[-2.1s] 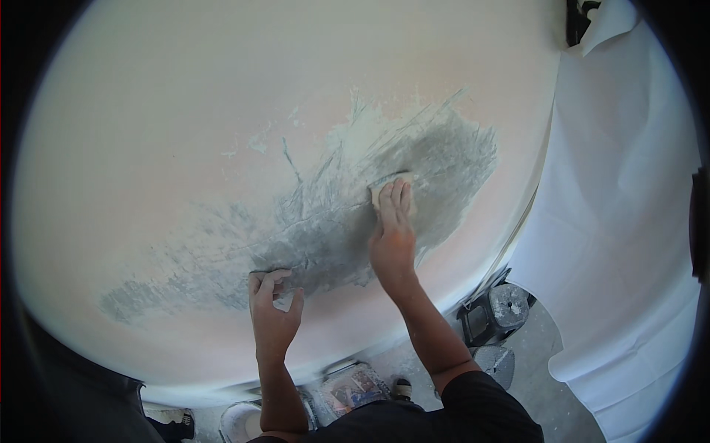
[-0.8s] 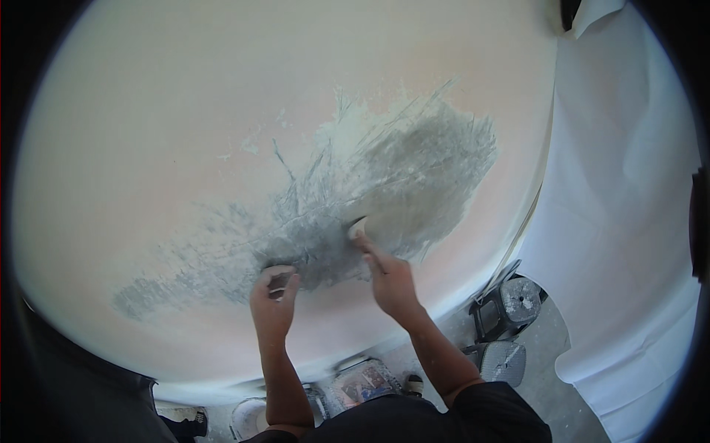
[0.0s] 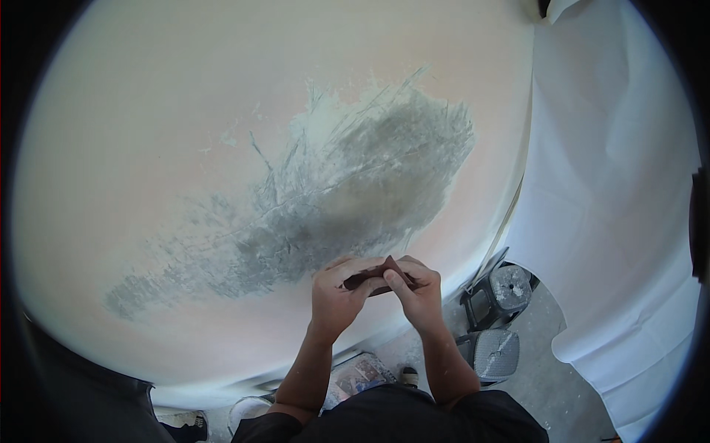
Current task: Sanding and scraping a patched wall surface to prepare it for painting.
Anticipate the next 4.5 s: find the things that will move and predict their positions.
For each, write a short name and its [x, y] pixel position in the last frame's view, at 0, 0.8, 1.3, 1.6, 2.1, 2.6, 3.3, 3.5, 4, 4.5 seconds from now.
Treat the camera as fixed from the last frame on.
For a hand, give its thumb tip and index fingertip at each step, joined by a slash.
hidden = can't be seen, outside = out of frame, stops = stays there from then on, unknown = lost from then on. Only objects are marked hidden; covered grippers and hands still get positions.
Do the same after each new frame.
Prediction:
folded sandpaper piece: [379, 276] [376, 174] [376, 178] [379, 175] [373, 179] [380, 183] [383, 181] [380, 182] stops
left hand: [382, 280]/[379, 261] [325, 235]/[324, 231] [327, 241]/[325, 238] stops
right hand: [382, 275]/[380, 267] [363, 187]/[360, 166] [361, 194]/[358, 169] [365, 193]/[365, 163] [360, 197]/[359, 168] [357, 198]/[359, 169] [363, 195]/[363, 167] [363, 195]/[359, 168] [359, 193]/[356, 165] [353, 199]/[350, 172]

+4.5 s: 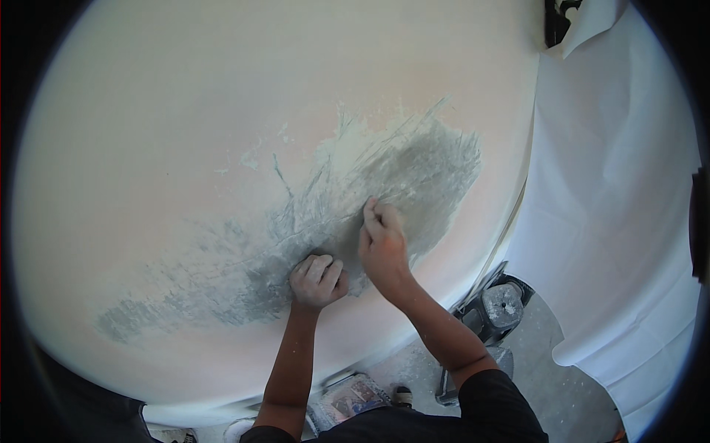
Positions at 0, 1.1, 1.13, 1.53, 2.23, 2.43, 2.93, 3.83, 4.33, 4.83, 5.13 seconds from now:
folded sandpaper piece: [388, 212] [394, 216] [395, 215] [396, 214] [393, 211] [402, 205] [390, 211] [368, 219] [299, 293] [287, 285] [274, 288]
left hand: [335, 266]/[336, 264] [336, 265]/[337, 263] [335, 265]/[337, 264] [335, 265]/[335, 263] [335, 265]/[336, 261] [335, 266]/[335, 262] [333, 265]/[336, 262] [320, 280]/[322, 276] [242, 339]/[213, 318] [254, 349]/[213, 320] [254, 352]/[214, 322]
right hand: [365, 226]/[363, 199] [365, 223]/[366, 197] [366, 223]/[368, 196] [369, 222]/[370, 196] [367, 221]/[368, 195] [372, 217]/[374, 191] [374, 219]/[373, 194] [351, 242]/[348, 215] [281, 302]/[276, 280] [267, 297]/[262, 274] [259, 302]/[252, 280]

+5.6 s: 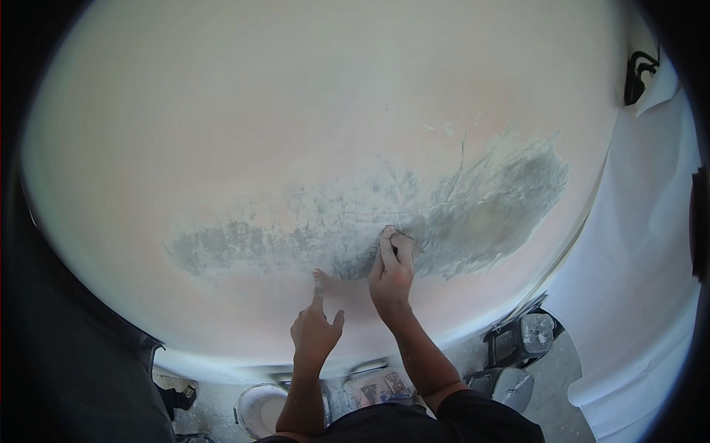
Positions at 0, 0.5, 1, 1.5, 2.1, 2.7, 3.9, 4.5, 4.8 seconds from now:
folded sandpaper piece: [404, 241] [402, 245] [394, 258] [395, 260] [396, 261] [409, 230] [389, 238] [401, 362] [441, 339]
left hand: [342, 316]/[315, 274] [340, 315]/[315, 275] [340, 316]/[314, 275] [338, 314]/[318, 273] [337, 314]/[313, 271] [340, 310]/[318, 274] [335, 313]/[307, 274] [365, 288]/[344, 254] [437, 277]/[410, 241]
right hand: [377, 258]/[381, 236] [380, 255]/[382, 235] [376, 259]/[379, 240] [382, 259]/[383, 240] [382, 256]/[384, 234] [387, 250]/[385, 229] [382, 239]/[374, 220] [405, 347]/[404, 346] [448, 325]/[447, 321]

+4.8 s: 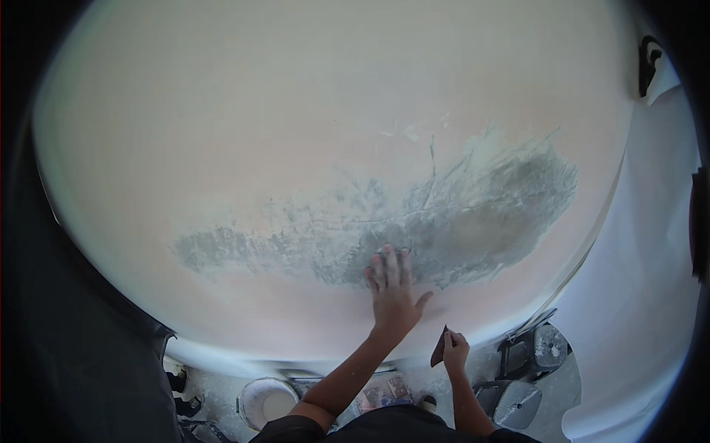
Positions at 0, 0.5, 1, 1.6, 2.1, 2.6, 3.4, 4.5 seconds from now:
folded sandpaper piece: [439, 348] [452, 339] [451, 334] [450, 338] [421, 329] [423, 343] [395, 370] [386, 416]
left hand: [426, 285]/[398, 248] [400, 283]/[373, 250] [391, 291]/[378, 251] [394, 291]/[381, 251] [387, 290]/[380, 251] [408, 334]/[389, 303] [385, 374]/[386, 365] [377, 418]/[377, 418]
right hand: [448, 334]/[447, 330] [458, 324]/[458, 333] [458, 314]/[454, 314] [450, 321]/[448, 319] [424, 318]/[423, 318] [426, 337]/[436, 326] [391, 372]/[394, 367] [398, 425]/[400, 426]

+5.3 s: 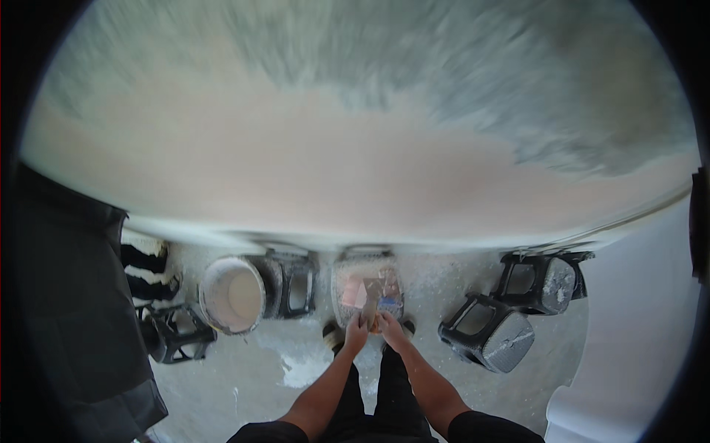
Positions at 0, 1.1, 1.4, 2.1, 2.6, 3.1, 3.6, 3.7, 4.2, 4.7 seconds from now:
folded sandpaper piece: [364, 320] [424, 225] [361, 163] [374, 89] [375, 96] [366, 97] [368, 102] stops
metal putty knife with orange handle: [374, 303] [510, 155] [494, 81] [474, 83] [480, 101] [499, 143] [476, 98] [479, 91] [490, 75] [494, 84]
left hand: [368, 317]/[366, 314] [412, 223]/[403, 212] [364, 156]/[344, 139] [366, 92]/[339, 98] [368, 98]/[346, 94] [362, 99]/[315, 111] [362, 103]/[323, 111] [361, 103]/[327, 110] [362, 103]/[303, 113] [361, 105]/[331, 106]
right hand: [380, 314]/[376, 318] [480, 197]/[505, 162] [486, 159]/[497, 80] [458, 127]/[485, 73] [455, 127]/[521, 87] [488, 142]/[489, 133] [441, 88]/[457, 104] [442, 80]/[457, 102] [463, 62]/[476, 96] [463, 68]/[478, 96]

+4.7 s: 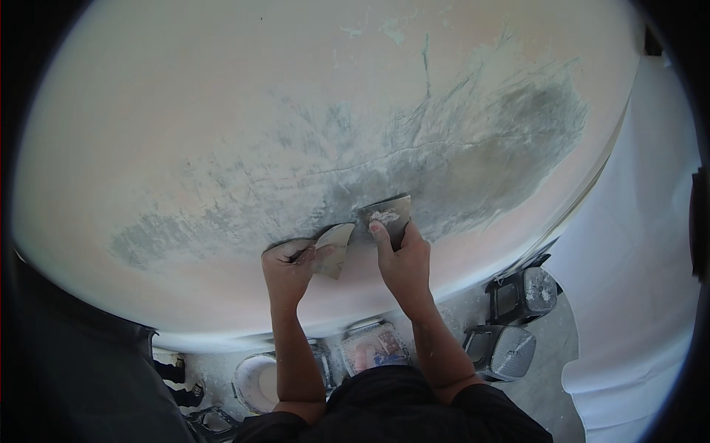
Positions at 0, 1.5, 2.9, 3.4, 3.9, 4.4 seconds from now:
left hand: [328, 250]/[313, 254] [327, 250]/[315, 254] [328, 247]/[313, 251] [327, 248]/[316, 251] [328, 246]/[300, 264] [326, 247]/[318, 245]

